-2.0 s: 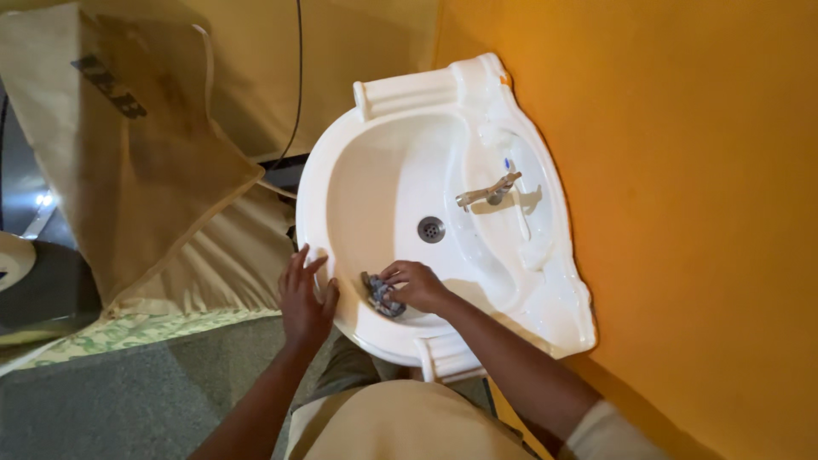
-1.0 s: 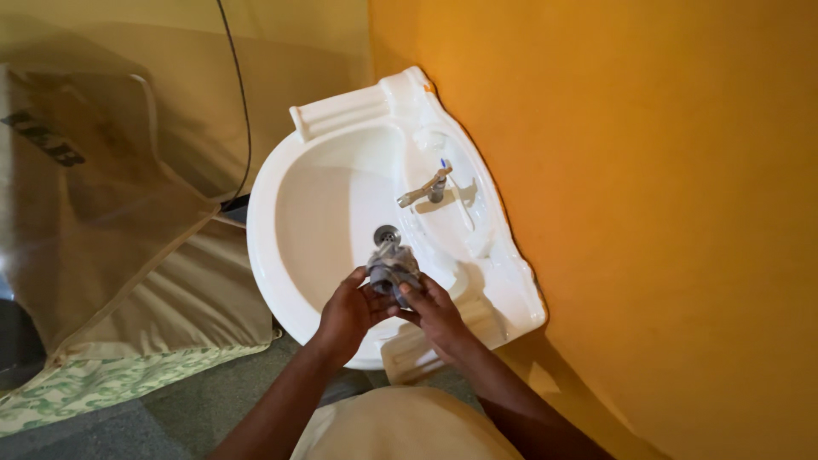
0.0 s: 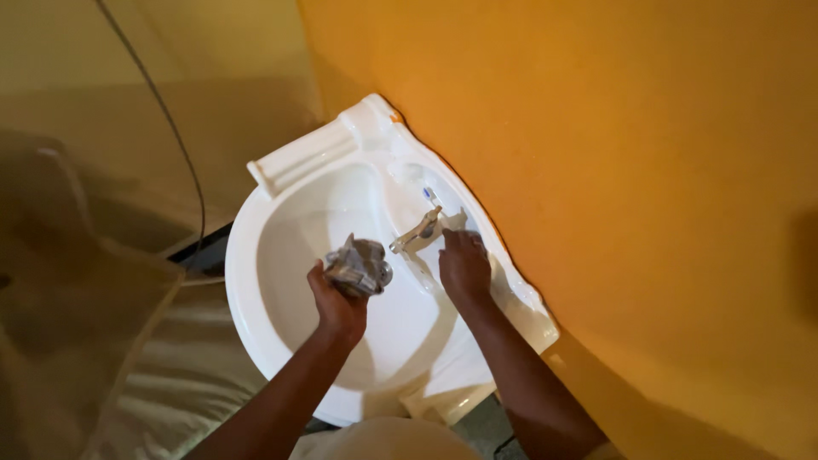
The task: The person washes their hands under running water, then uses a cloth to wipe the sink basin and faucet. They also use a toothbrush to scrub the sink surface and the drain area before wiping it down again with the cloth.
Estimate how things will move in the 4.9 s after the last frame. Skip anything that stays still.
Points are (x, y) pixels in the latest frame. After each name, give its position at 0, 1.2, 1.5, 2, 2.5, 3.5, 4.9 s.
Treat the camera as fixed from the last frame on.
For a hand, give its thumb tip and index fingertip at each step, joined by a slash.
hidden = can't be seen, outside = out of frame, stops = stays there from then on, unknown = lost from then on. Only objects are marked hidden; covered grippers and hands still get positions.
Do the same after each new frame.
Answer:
grey cloth: (358, 267) (401, 200) (386, 191) (366, 188) (355, 252) (455, 254) (469, 275)
white toothbrush with blue bristles: (441, 213) (459, 330) (452, 331) (447, 335) (449, 333) (501, 297) (508, 302)
left hand: (321, 266)/(348, 250) (388, 217)/(413, 200) (386, 209)/(392, 180) (353, 195)/(375, 176) (334, 231)/(354, 218) (449, 301)/(458, 272) (475, 280)/(465, 263)
right hand: (442, 251)/(445, 232) (440, 343)/(449, 358) (438, 344)/(446, 359) (436, 348)/(445, 358) (439, 347)/(444, 356) (486, 311)/(488, 316) (496, 319)/(495, 321)

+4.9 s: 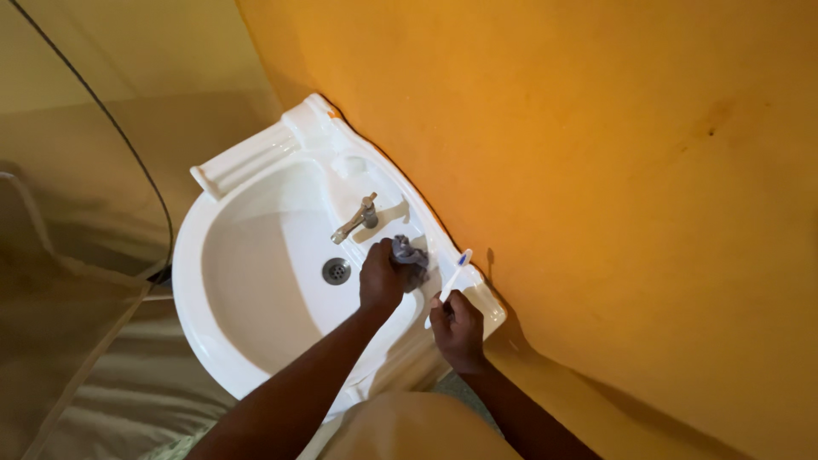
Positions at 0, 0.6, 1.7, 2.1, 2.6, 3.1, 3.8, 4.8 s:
grey cloth: (409, 262) (396, 226) (358, 245) (353, 238) (366, 192) (352, 194) (318, 173) (355, 188)
white toothbrush with blue bristles: (449, 285) (448, 286) (442, 290) (442, 294) (436, 292) (439, 293) (428, 303) (425, 303)
left hand: (415, 266)/(404, 251) (413, 256)/(404, 235) (347, 274)/(361, 242) (328, 242)/(352, 228) (368, 194)/(376, 203) (344, 205)/(365, 185) (307, 182)/(319, 151) (359, 217)/(373, 192)
right hand: (434, 302)/(436, 304) (431, 302)/(435, 307) (428, 302)/(432, 308) (426, 307)/(434, 311) (422, 305)/(435, 316) (422, 306)/(437, 318) (417, 317)/(430, 323) (416, 317)/(428, 324)

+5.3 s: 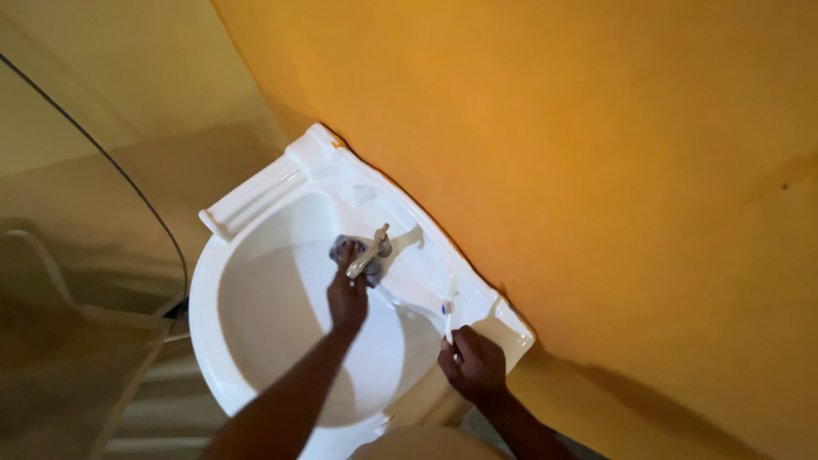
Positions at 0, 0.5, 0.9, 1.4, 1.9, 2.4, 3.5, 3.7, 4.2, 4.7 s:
grey cloth: (357, 259) (396, 268) (412, 289) (460, 318) (432, 351) (335, 342) (221, 302) (232, 311) (229, 297) (217, 290)
white toothbrush with blue bristles: (449, 330) (452, 326) (456, 330) (516, 337) (449, 337) (291, 362) (174, 347) (172, 347) (176, 352) (176, 364)
left hand: (356, 273)/(352, 244) (419, 291)/(409, 262) (444, 327)/(444, 296) (492, 359)/(500, 346) (419, 334)/(444, 319) (290, 341)/(326, 324) (168, 325)/(197, 314) (168, 326)/(194, 316) (174, 331)/(200, 323) (177, 343)/(201, 335)
right hand: (443, 346)/(451, 349) (447, 340)/(456, 343) (449, 343)/(460, 348) (498, 352)/(496, 348) (444, 358)/(433, 349) (325, 356)/(338, 324) (202, 364)/(219, 305) (221, 384)/(226, 322) (212, 363)/(224, 314) (216, 347)/(217, 323)

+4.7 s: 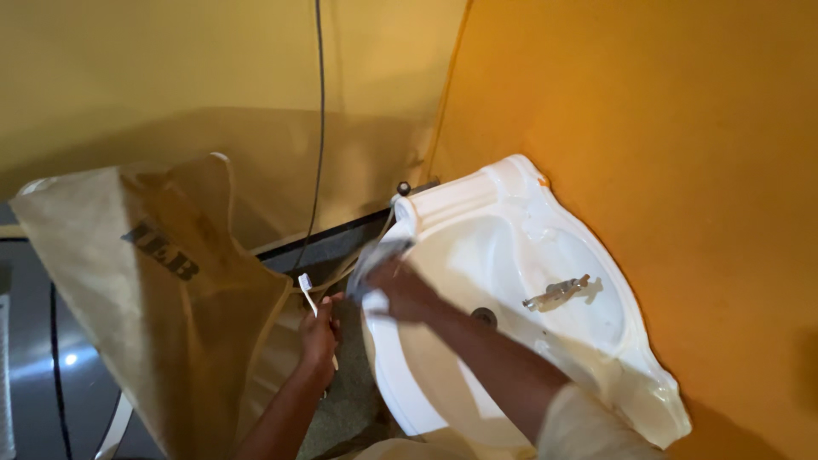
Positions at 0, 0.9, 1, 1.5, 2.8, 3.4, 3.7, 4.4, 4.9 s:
grey cloth: (378, 263) (446, 224) (480, 212) (388, 290) (534, 404) (502, 459) outside (513, 450) outside
white toothbrush with blue bristles: (317, 318) (303, 318) (300, 317) hidden outside outside outside outside outside
left hand: (326, 299)/(343, 299) (310, 299)/(328, 299) (308, 299)/(325, 298) (318, 296)/(334, 297) (379, 446)/(395, 435) outside/(393, 446) (388, 451)/(402, 438) (392, 454)/(406, 441) (395, 457)/(408, 444)
right hand: (366, 318)/(363, 293) (411, 258)/(437, 226) (436, 223)/(475, 203) (360, 356)/(365, 303) (554, 418)/(561, 405) outside outside outside/(503, 447) outside

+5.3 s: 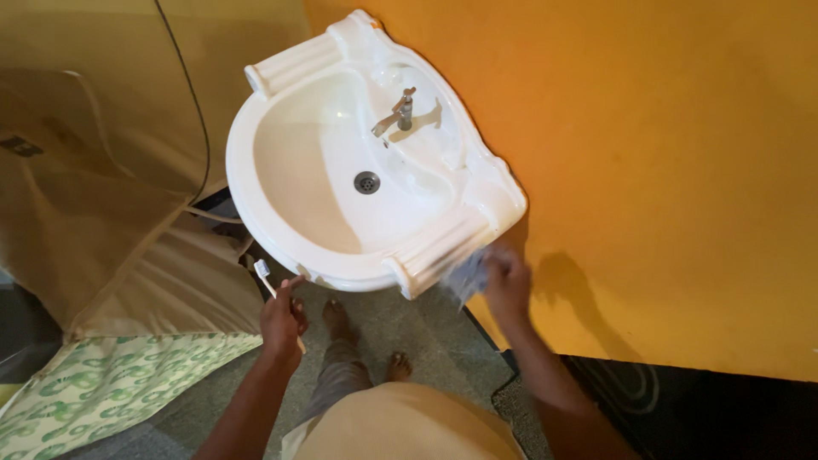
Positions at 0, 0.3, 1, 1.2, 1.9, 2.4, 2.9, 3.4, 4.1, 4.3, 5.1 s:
grey cloth: (467, 275) (435, 245) hidden hidden hidden (425, 202) (391, 200) (397, 206) (332, 195) (364, 178) (339, 175)
white toothbrush with blue bristles: (279, 304) (297, 289) (282, 288) (275, 269) (253, 194) (263, 178) (259, 180) (221, 166) (224, 185) stops
left hand: (284, 283)/(303, 280) (306, 270)/(323, 267) (288, 269)/(305, 267) (281, 250)/(297, 248) (264, 190)/(267, 194) (269, 172)/(271, 173) (267, 174)/(273, 181) (247, 170)/(221, 163) (254, 173)/(219, 174) stops
right hand: (492, 261)/(487, 255) (419, 260)/(431, 225) (429, 241)/(448, 209) (375, 285)/(387, 249) (397, 244)/(394, 245) (403, 238)/(411, 223) (383, 233)/(384, 211) (399, 229)/(402, 217) (340, 234)/(331, 210) (364, 221)/(366, 194) (338, 210)/(337, 191)

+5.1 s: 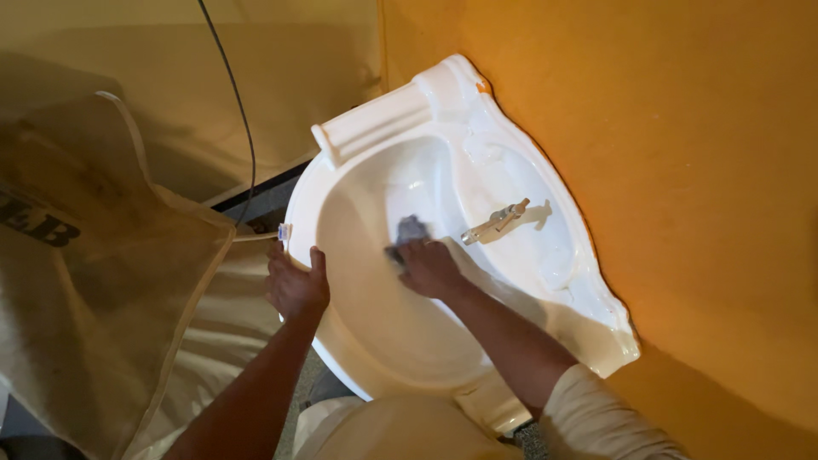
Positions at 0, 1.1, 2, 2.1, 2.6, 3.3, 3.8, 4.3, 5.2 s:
grey cloth: (408, 238) (474, 276) (408, 209) (410, 208) (364, 255) (371, 213) (384, 209) (385, 252) (369, 266)
right hand: (404, 282)/(404, 256) (461, 318)/(474, 298) (388, 244)/(429, 219) (384, 231)/(429, 215) (375, 317)/(365, 272) (366, 259)/(378, 217) (399, 252)/(378, 214) (383, 292)/(384, 259) (374, 307)/(359, 270)

